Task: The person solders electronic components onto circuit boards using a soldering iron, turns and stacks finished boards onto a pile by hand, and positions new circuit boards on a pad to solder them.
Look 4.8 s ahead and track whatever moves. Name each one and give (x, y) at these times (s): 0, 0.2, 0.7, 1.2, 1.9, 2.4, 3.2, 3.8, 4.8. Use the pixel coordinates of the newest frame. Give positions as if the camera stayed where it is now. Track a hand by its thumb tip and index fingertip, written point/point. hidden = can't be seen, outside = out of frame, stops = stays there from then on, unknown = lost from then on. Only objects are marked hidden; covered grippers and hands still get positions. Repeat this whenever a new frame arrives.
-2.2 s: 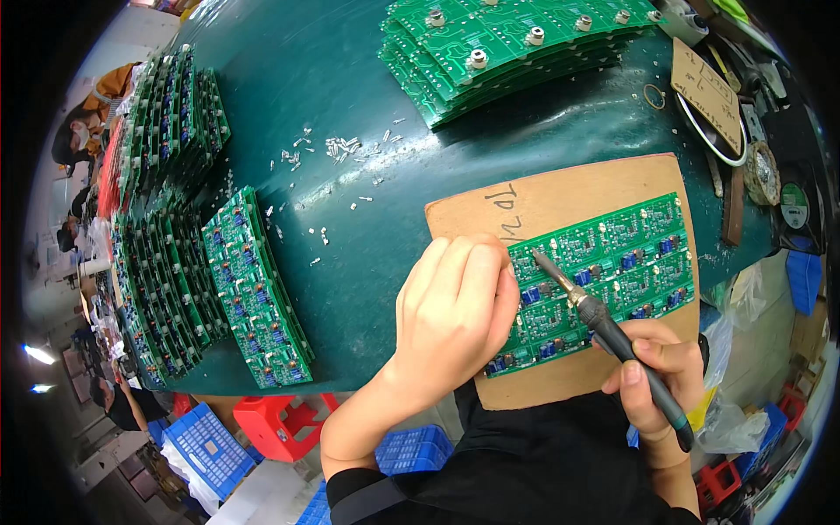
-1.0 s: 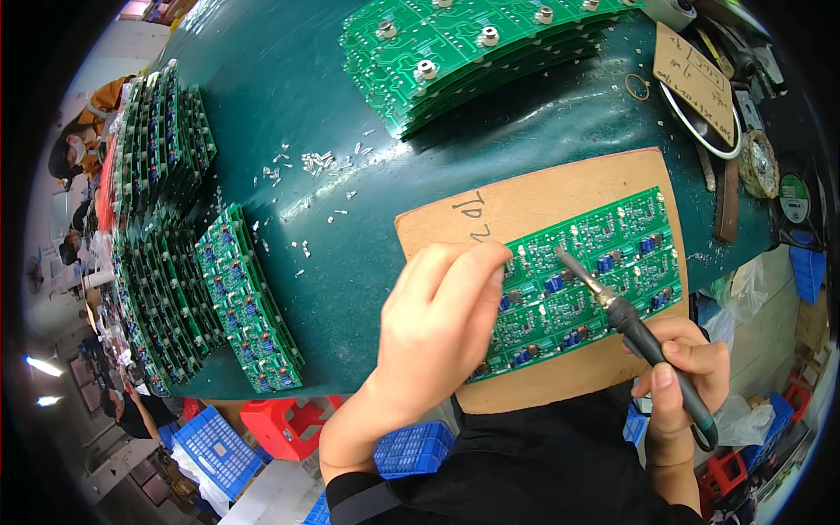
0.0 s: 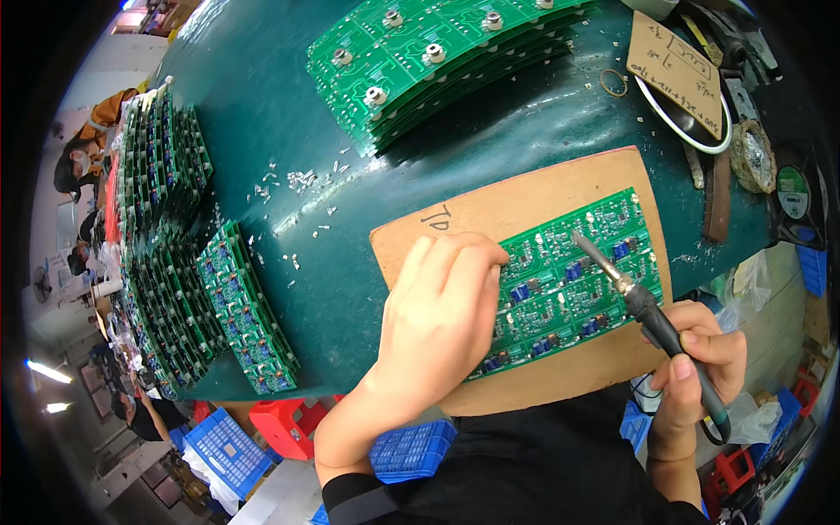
black soldering iron: (658, 325) (654, 322) (660, 312) (683, 304) (688, 292) (690, 287) (613, 394) (502, 422) (555, 404)
green circuit board panel: (538, 289) (537, 287) (540, 284) (545, 281) (548, 283) (548, 283) (523, 309) (520, 303) (527, 297)
left hand: (492, 266)/(495, 261) (527, 264)/(525, 248) (539, 242)/(542, 236) (542, 239)/(544, 230) (579, 223)/(582, 212) (589, 218)/(595, 212) (413, 342)/(410, 340) (428, 341)/(428, 346) (463, 331)/(466, 331)
right hand: (668, 358)/(689, 341) (666, 350)/(684, 334) (665, 342)/(686, 321) (693, 335)/(711, 313) (699, 316)/(713, 300) (710, 316)/(722, 302) (620, 420)/(640, 393) (507, 434)/(503, 427) (559, 420)/(567, 406)

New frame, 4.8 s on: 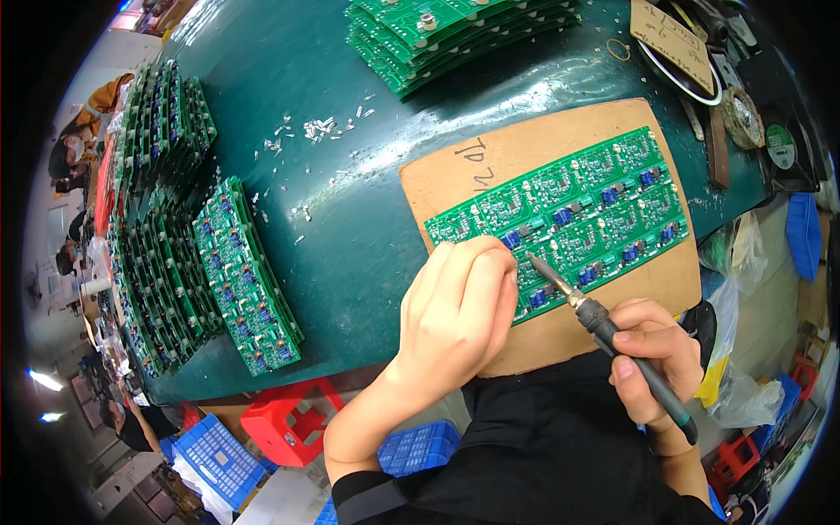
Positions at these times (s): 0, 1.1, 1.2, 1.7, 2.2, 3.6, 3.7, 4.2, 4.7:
black soldering iron: (612, 336) (656, 315) (654, 314) (666, 306) (686, 239) (708, 281) (704, 278) (704, 278) (729, 257)
green circuit board panel: (564, 232) (569, 228) (568, 229) (569, 227) (568, 228) (580, 222) (579, 222) (581, 221) (585, 218)
left hand: (500, 272)/(509, 265) (544, 249)/(556, 240) (546, 248)/(557, 240) (551, 245)/(562, 238) (549, 244)/(560, 235) (594, 227)/(605, 219) (595, 226)/(607, 218) (591, 226)/(603, 222) (586, 242)/(607, 215)
right hand: (616, 357)/(626, 333) (658, 340)/(666, 315) (655, 340)/(661, 315) (674, 331)/(677, 306) (709, 262)/(689, 243) (712, 302)/(715, 281) (710, 298)/(711, 278) (709, 297)/(711, 276) (744, 285)/(741, 263)

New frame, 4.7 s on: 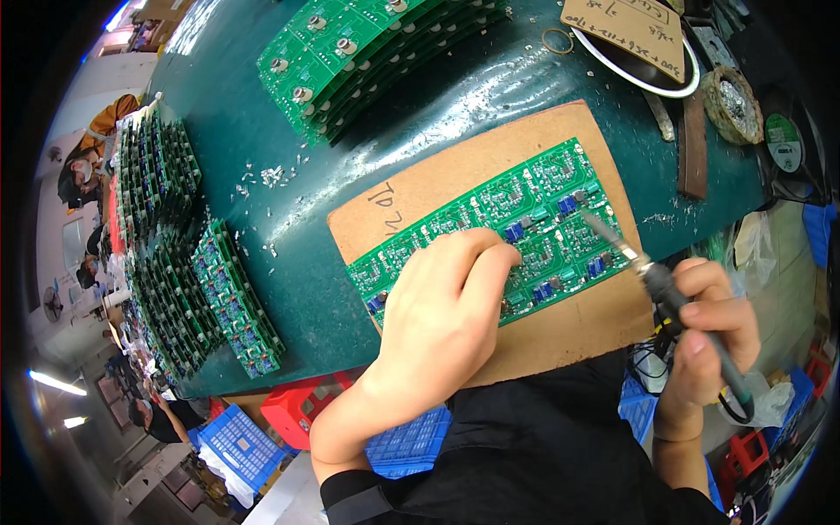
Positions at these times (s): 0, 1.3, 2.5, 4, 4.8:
black soldering iron: (675, 302) (685, 301) (669, 307) (707, 283) (711, 338)
green circuit board panel: (497, 253) (503, 252) (502, 256) (477, 254) (449, 300)
left hand: (496, 280)/(514, 254) (556, 227)/(569, 227) (557, 227)/(566, 229) (355, 291)/(342, 271) (339, 268)/(325, 260)
right hand: (687, 341)/(692, 310) (698, 328)/(700, 298) (677, 329)/(675, 304) (650, 261)/(690, 221) (594, 377)/(631, 342)

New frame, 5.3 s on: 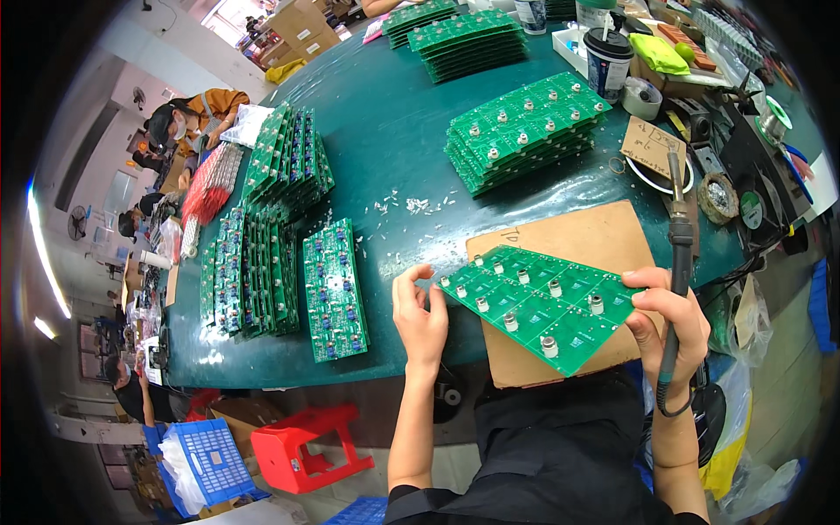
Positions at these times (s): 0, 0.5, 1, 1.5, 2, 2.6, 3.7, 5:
black soldering iron: (681, 260) (675, 251) (695, 242) (690, 286) (768, 288) (737, 264) (708, 252) (640, 268)
green circuit board panel: (541, 303) (549, 297) (310, 264) (332, 283) (330, 291) stops
green circuit board panel: (530, 115) (530, 115) (530, 115) (530, 115) (530, 115) (524, 103) hidden (553, 280)
cardboard pad with pink foam backing: (562, 294) (562, 294) (566, 290) (570, 291) (607, 311) (610, 284) (553, 286) (553, 295)
left hand: (436, 286)/(432, 270) (477, 306)/(484, 281) (316, 297)/(315, 300) (364, 270)/(356, 273) (472, 141)/(459, 155) (454, 121)/(453, 127) (450, 328)/(441, 301) (453, 299)/(458, 280)
right hand: (617, 317)/(641, 293) (623, 304)/(641, 282) (665, 270)/(664, 259) (651, 347)/(672, 318) (727, 354)/(747, 335) (712, 290)/(723, 286) (674, 256)/(696, 252) (637, 313)/(627, 285)

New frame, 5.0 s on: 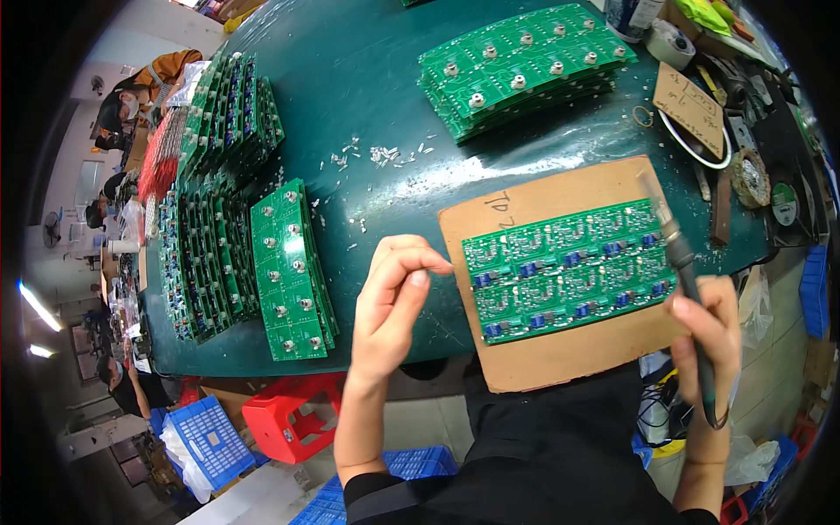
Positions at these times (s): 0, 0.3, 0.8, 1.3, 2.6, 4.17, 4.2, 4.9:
black soldering iron: (686, 276) (578, 329) (545, 315) (552, 314) (601, 308) (639, 289) (639, 288) (655, 295)
green circuit board panel: (572, 272) (571, 269) (571, 270) (570, 271) (577, 268) (582, 264) (582, 264) (594, 259)
left hand: (437, 288)/(444, 264) (459, 251)/(452, 252) (472, 256)/(469, 251) (476, 255)/(477, 249) (515, 247)/(514, 239) (554, 234)/(562, 227) (553, 234)/(563, 226) (547, 233)/(547, 224)
right hand: (672, 327)/(671, 300) (585, 354)/(588, 319) (551, 342)/(551, 306) (559, 344)/(555, 302) (600, 334)/(604, 301) (650, 312)/(651, 282) (649, 310)/(650, 282) (662, 319)/(665, 287)

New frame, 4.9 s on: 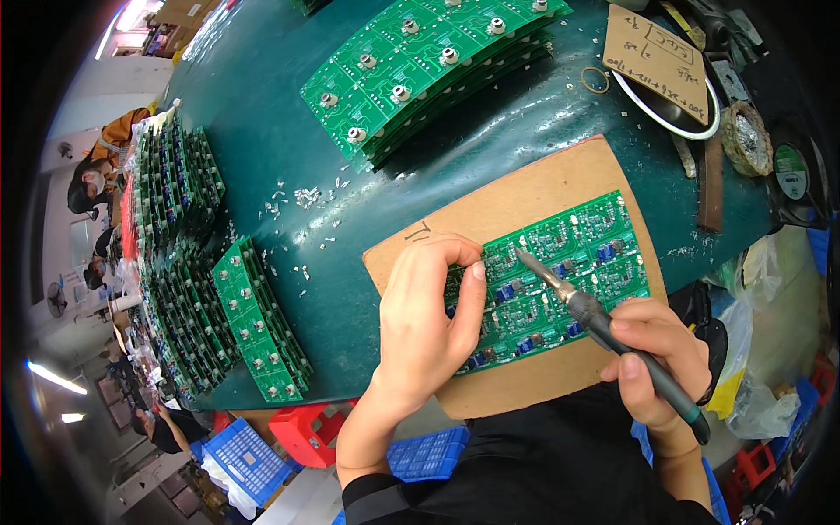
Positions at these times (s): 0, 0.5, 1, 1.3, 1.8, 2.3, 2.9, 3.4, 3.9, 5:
black soldering iron: (608, 332) (663, 322) (629, 313) (637, 309) (685, 304) (672, 286) (771, 235) (628, 369) (502, 410) (547, 401)
green circuit board panel: (532, 289) (534, 288) (529, 285) (529, 285) (542, 281) (539, 276) (541, 281) (506, 307) (494, 312) (500, 307)
left hand: (473, 264)/(468, 257) (479, 262)/(474, 252) (524, 247)/(525, 239) (532, 245)/(534, 238) (545, 245)/(554, 229) (570, 218)/(571, 211) (574, 223)/(579, 217) (407, 328)/(406, 325) (415, 341)/(410, 339) (455, 328)/(453, 327)
right hand: (617, 359)/(619, 324) (668, 348)/(672, 316) (635, 337)/(636, 306) (646, 334)/(644, 304) (701, 329)/(699, 299) (682, 312)/(678, 283) (764, 267)/(768, 236) (639, 408)/(648, 367) (507, 425)/(500, 401) (552, 415)/(553, 393)

